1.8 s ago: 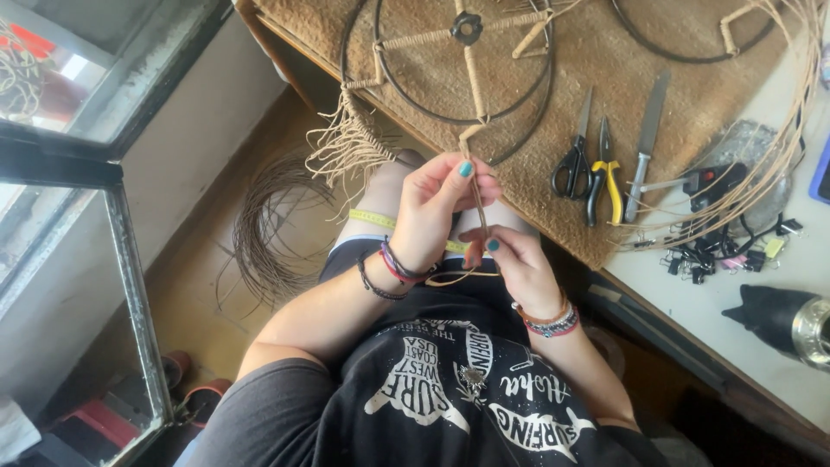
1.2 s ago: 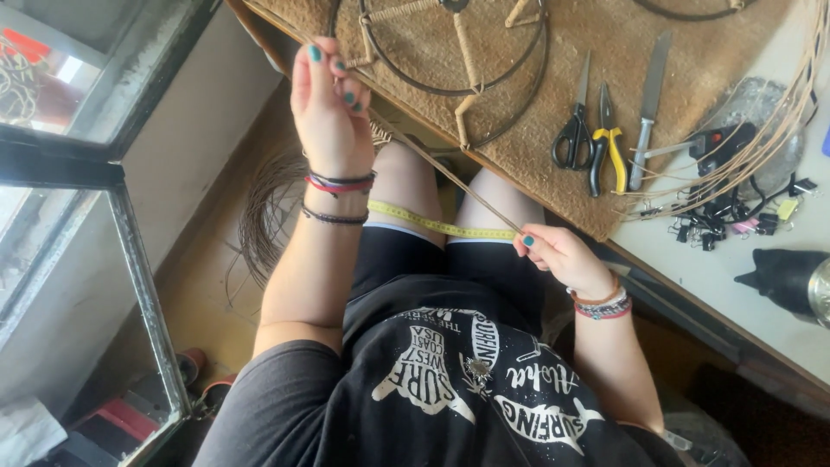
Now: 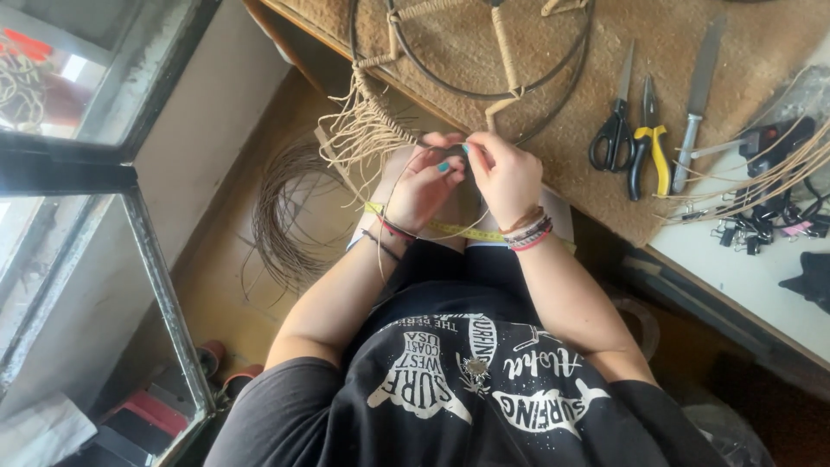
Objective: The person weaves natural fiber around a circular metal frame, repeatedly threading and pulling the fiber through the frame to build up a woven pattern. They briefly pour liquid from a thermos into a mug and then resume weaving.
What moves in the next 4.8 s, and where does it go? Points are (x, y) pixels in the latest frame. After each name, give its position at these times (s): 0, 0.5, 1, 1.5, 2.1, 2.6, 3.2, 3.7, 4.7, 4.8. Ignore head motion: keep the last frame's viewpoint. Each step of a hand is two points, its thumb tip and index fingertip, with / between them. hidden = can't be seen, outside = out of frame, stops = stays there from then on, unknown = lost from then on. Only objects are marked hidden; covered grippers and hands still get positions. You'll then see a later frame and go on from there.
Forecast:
tan fiber strand: (469, 147) (480, 170) (477, 164) (455, 178) (452, 176) (442, 177) (431, 155) (367, 157) hidden hidden
left hand: (446, 165)/(446, 139) (460, 211)/(471, 208) (484, 160)/(468, 167) (429, 202)/(442, 186) (393, 111)/(404, 153) (362, 88)/(381, 127) (414, 205)/(430, 226) (327, 137)/(336, 167) (355, 156)/(412, 154) (348, 156)/(374, 147)
right hand: (468, 146)/(469, 142) (500, 196)/(484, 192) (484, 178)/(480, 174) (456, 198)/(447, 197) (467, 196)/(472, 197) (455, 217)/(466, 230) (434, 241)/(440, 253) (486, 150)/(462, 151) (702, 163)/(737, 136) (753, 151)/(802, 132)

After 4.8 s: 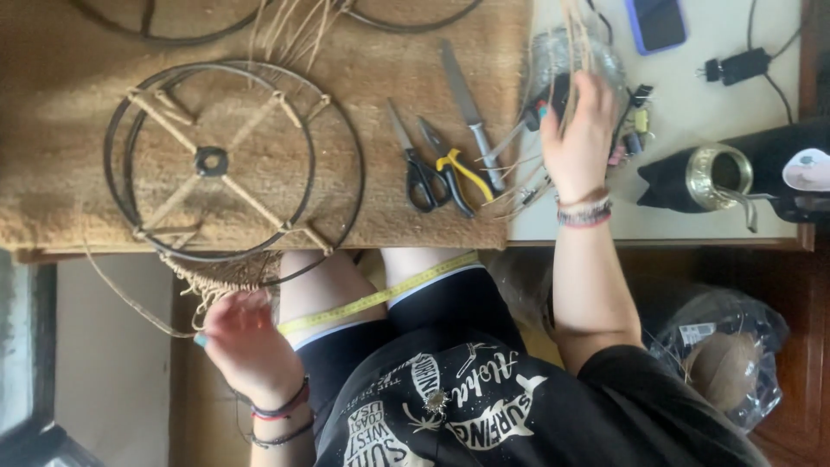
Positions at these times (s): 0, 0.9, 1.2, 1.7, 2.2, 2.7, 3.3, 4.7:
tan fiber strand: (575, 78) (413, 273) (423, 278) (387, 319) (374, 255) (356, 280) (325, 261) (339, 226)
left hand: (220, 316)/(236, 298) (328, 207)/(349, 176) (321, 258)/(351, 277) (339, 302)/(341, 247) (276, 261)/(305, 217) (290, 261)/(330, 239) (175, 245)/(202, 217) (345, 251)/(323, 214)
right hand: (554, 107)/(575, 75) (476, 287)/(453, 305) (517, 207)/(500, 236) (366, 259)/(358, 277) (398, 257)/(393, 269) (377, 271)/(377, 277) (434, 266)/(431, 278) (347, 217)/(340, 218)

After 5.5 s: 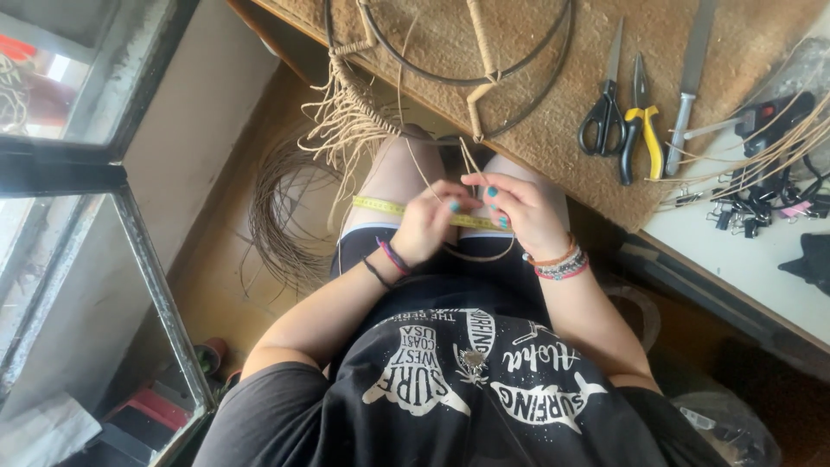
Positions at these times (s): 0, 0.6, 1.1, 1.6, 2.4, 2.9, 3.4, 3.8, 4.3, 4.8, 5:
tan fiber strand: (466, 156) (465, 144) (452, 176) (443, 174) (429, 171) (423, 146) (415, 171) (361, 155) hidden hidden hidden
tan fiber strand: hidden hidden hidden hidden hidden hidden hidden hidden hidden (817, 110) outside
left hand: (456, 201)/(476, 206) (469, 133)/(454, 130) (444, 218)/(444, 153) (361, 112)/(378, 157) (338, 78)/(360, 118) (372, 196)/(393, 221) (343, 185)/(348, 214) (327, 144)/(342, 166) (376, 174)/(371, 174) (512, 215)/(514, 214) (524, 215)/(525, 216)
right hand: (489, 188)/(471, 178) (472, 167)/(468, 153) (460, 185)/(452, 184) (457, 190)/(460, 189) (449, 213)/(449, 221) (430, 239)/(436, 238) (433, 161)/(421, 139) (433, 153)/(410, 145) (559, 144)/(556, 120) (829, 113)/outside outside

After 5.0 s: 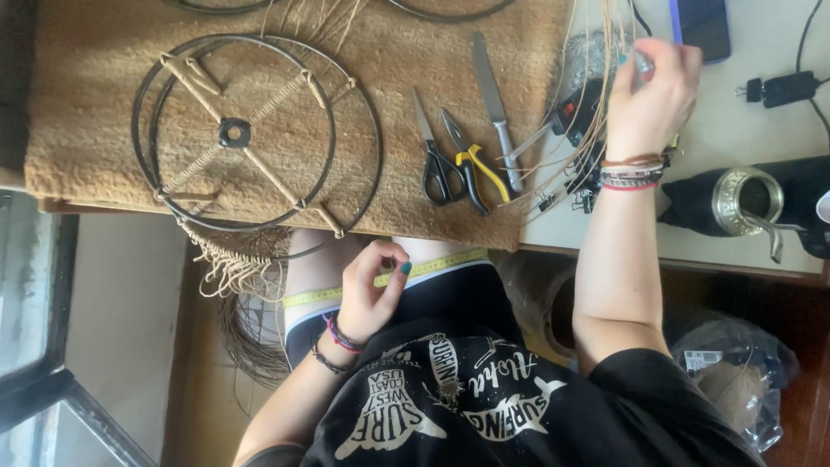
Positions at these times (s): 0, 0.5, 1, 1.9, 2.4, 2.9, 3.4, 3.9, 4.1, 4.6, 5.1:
tan fiber strand: (632, 58) (491, 131) (423, 256) (433, 276) (401, 290) (372, 243) (368, 252) (328, 235) (334, 244) (343, 242) (346, 206)
left hand: (403, 264)/(404, 264) (419, 229)/(432, 182) (376, 166)/(407, 139) (407, 268)/(415, 294) (260, 265)/(300, 245) (314, 225)/(351, 198) (324, 230)/(369, 237) (182, 200)/(209, 208) (189, 202)/(217, 210) (180, 215)/(208, 218) (341, 250)/(349, 224)
right hand: (638, 60)/(636, 48) (508, 200)/(478, 198) (477, 299)/(457, 323) (441, 183)/(437, 203) (419, 229)/(408, 244) (385, 244)/(375, 249) (387, 244)/(374, 251) (437, 244)/(421, 249) (424, 269)/(431, 284) (438, 253)/(439, 267) (374, 198)/(354, 196)

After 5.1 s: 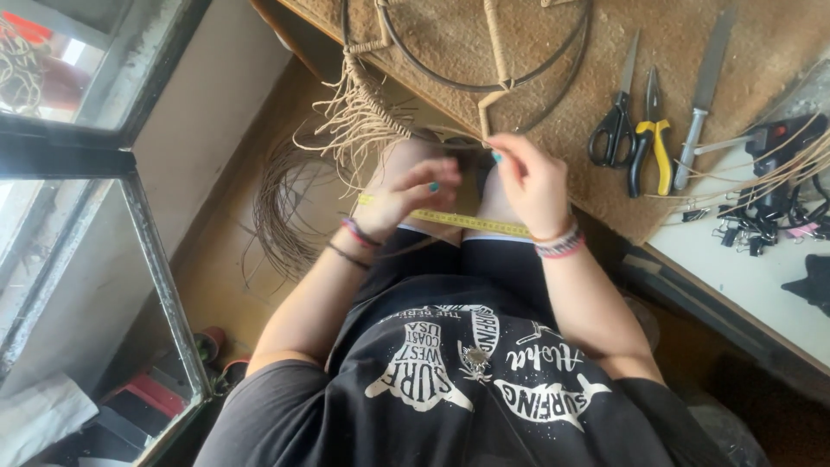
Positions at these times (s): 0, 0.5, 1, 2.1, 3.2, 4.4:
tan fiber strand: (473, 145) (497, 155) (478, 200) (451, 174) (431, 148) (368, 152)
left hand: (434, 187)/(452, 165) (433, 172)/(444, 172) (510, 222)/(498, 204) (384, 114)/(400, 155) (401, 207)/(418, 221) (379, 171)/(360, 176)
right hand: (504, 152)/(488, 139) (503, 198)/(519, 172) (489, 206)/(486, 205) (464, 195)/(468, 197) (440, 246)/(446, 259) (623, 107)/(634, 79)

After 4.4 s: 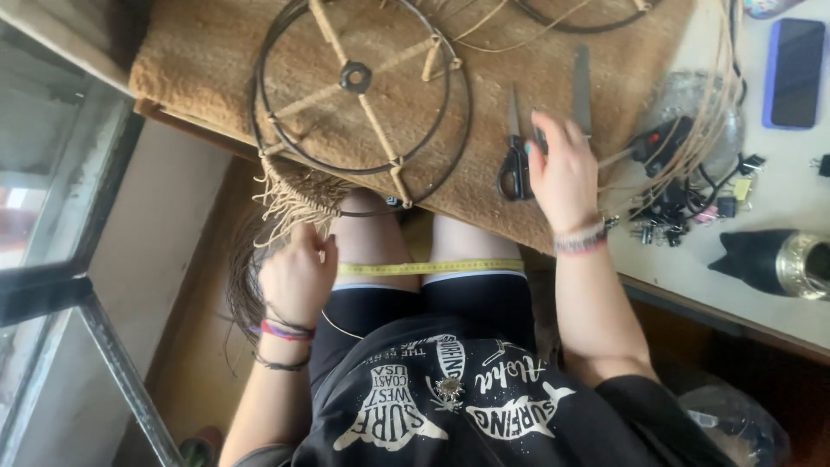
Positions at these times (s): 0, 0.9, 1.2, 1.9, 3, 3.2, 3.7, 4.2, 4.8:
tan fiber strand: hidden (474, 286) (469, 273) (420, 252) (410, 229) (396, 236) (406, 241) (449, 204) (436, 203)
left hand: (333, 242)/(315, 251) (424, 193)/(450, 189) (372, 225)/(391, 242) (309, 196)/(335, 192) (265, 174)/(288, 186) (277, 169)/(300, 180) (264, 175)/(289, 185) (384, 224)/(406, 224) (394, 232)/(412, 249)
right hand: (532, 141)/(533, 118) (516, 277)/(525, 302) (599, 206)/(582, 240) (438, 261)/(439, 276) (494, 253)/(477, 254) (489, 280)/(473, 284) (488, 276)/(494, 291) (467, 211)/(446, 203) (446, 238)/(442, 235)

